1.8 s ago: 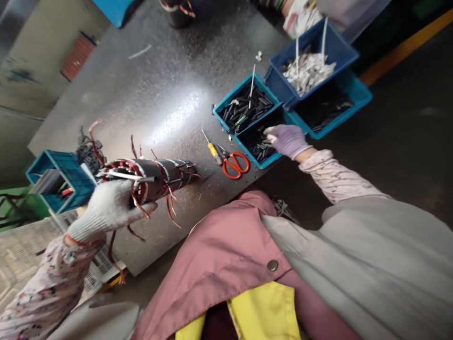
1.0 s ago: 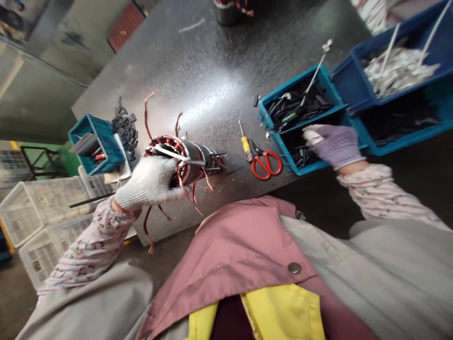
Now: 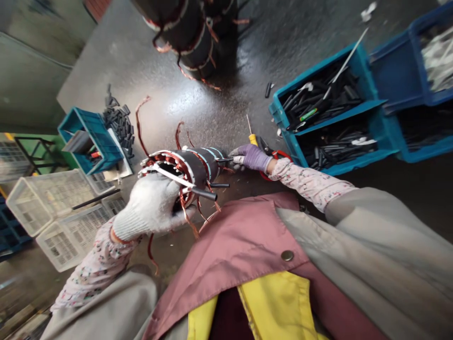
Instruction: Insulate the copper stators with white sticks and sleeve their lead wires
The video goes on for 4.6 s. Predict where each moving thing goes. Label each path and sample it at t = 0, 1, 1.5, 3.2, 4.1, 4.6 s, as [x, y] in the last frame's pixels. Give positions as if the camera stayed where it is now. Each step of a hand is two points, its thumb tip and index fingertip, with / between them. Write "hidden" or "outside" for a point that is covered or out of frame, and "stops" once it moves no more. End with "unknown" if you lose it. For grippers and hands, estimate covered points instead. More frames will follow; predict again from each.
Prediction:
copper-wound stator: [170, 174] [171, 178] [170, 179] [172, 182] [173, 187] [168, 196]
left hand: [193, 207]/[185, 190] [191, 208]/[184, 193] [187, 208]/[181, 196] [163, 165]/[163, 166] [172, 200]/[177, 195] [127, 250]/[141, 240]

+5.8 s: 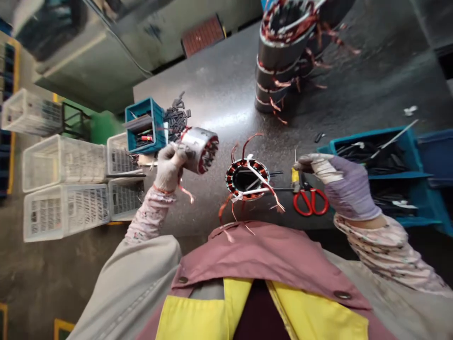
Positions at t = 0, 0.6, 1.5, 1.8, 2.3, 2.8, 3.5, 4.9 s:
copper-wound stator: [199, 150] [208, 132] stops
copper-wound stator: [248, 179] [246, 178] [245, 177] [247, 179] [246, 178] [242, 176] [242, 184] [192, 190]
left hand: [188, 145]/[189, 156] [215, 147]/[215, 145] [243, 169]/[238, 162] [243, 168]/[238, 169] [238, 197]/[236, 186] [239, 185]/[237, 184] [259, 201]/[254, 192] [241, 173]/[240, 168]
right hand: [307, 158]/[299, 161] [246, 160]/[245, 159] [262, 188]/[252, 175] [249, 191]/[246, 179] [249, 190]/[244, 178] [248, 191]/[243, 177] [232, 162]/[227, 163] [252, 185]/[250, 175]

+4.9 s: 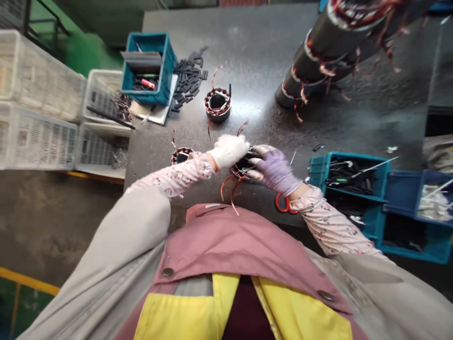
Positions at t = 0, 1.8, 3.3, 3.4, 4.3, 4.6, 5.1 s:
copper-wound stator: [244, 164] [241, 160] [210, 146] stops
left hand: [241, 153]/[241, 149] [250, 179]/[248, 175] [240, 152]/[239, 153] unknown
right hand: [248, 168]/[249, 158] [225, 132]/[225, 140] [243, 171]/[242, 161] [241, 172]/[240, 164] [240, 177]/[238, 175] [241, 177]/[238, 176] [241, 176]/[237, 173]

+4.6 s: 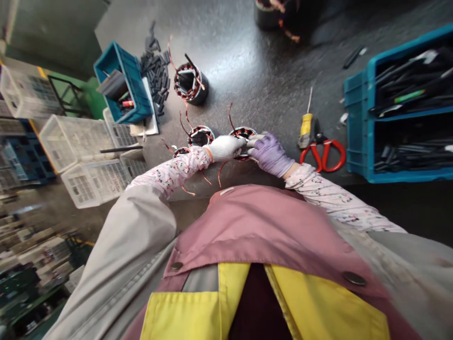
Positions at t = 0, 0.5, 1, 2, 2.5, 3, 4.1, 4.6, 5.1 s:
copper-wound stator: [243, 144] [241, 143] [241, 141] [229, 153] stops
black and green marker pen: [411, 95] [411, 95] [411, 95] [411, 95] [411, 95] [411, 95] [311, 168] [235, 145] [228, 140]
left hand: [239, 149]/[241, 147] [225, 147]/[228, 142] unknown
right hand: [249, 154]/[247, 154] [247, 154]/[243, 151] [244, 153]/[241, 148] [227, 125]/[224, 129] [296, 166]/[296, 150] unknown

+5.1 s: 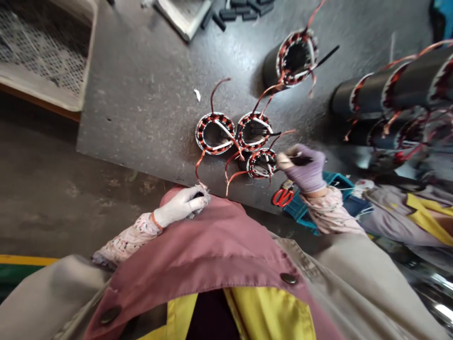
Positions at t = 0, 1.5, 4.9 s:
copper-wound stator: [215, 133] [215, 133] outside
black and green marker pen: [294, 161] [321, 130] hidden
left hand: [211, 198]/[205, 203] [204, 193]/[207, 187] outside
right hand: [275, 152]/[281, 158] [276, 119]/[287, 132] unknown

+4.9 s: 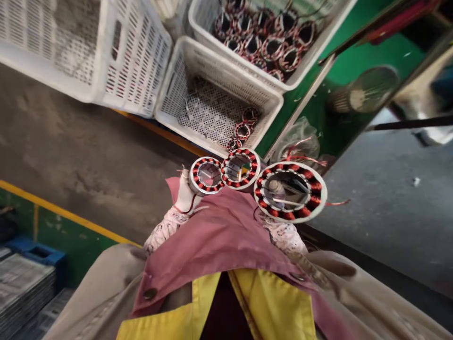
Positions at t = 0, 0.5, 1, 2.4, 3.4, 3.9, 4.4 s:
copper-wound stator: [207, 175] [193, 165] [198, 155] [225, 128] hidden hidden hidden
left hand: [186, 167]/[198, 168] [178, 168]/[184, 167] [187, 157]/[190, 161] [225, 140]/[227, 142] outside outside unknown

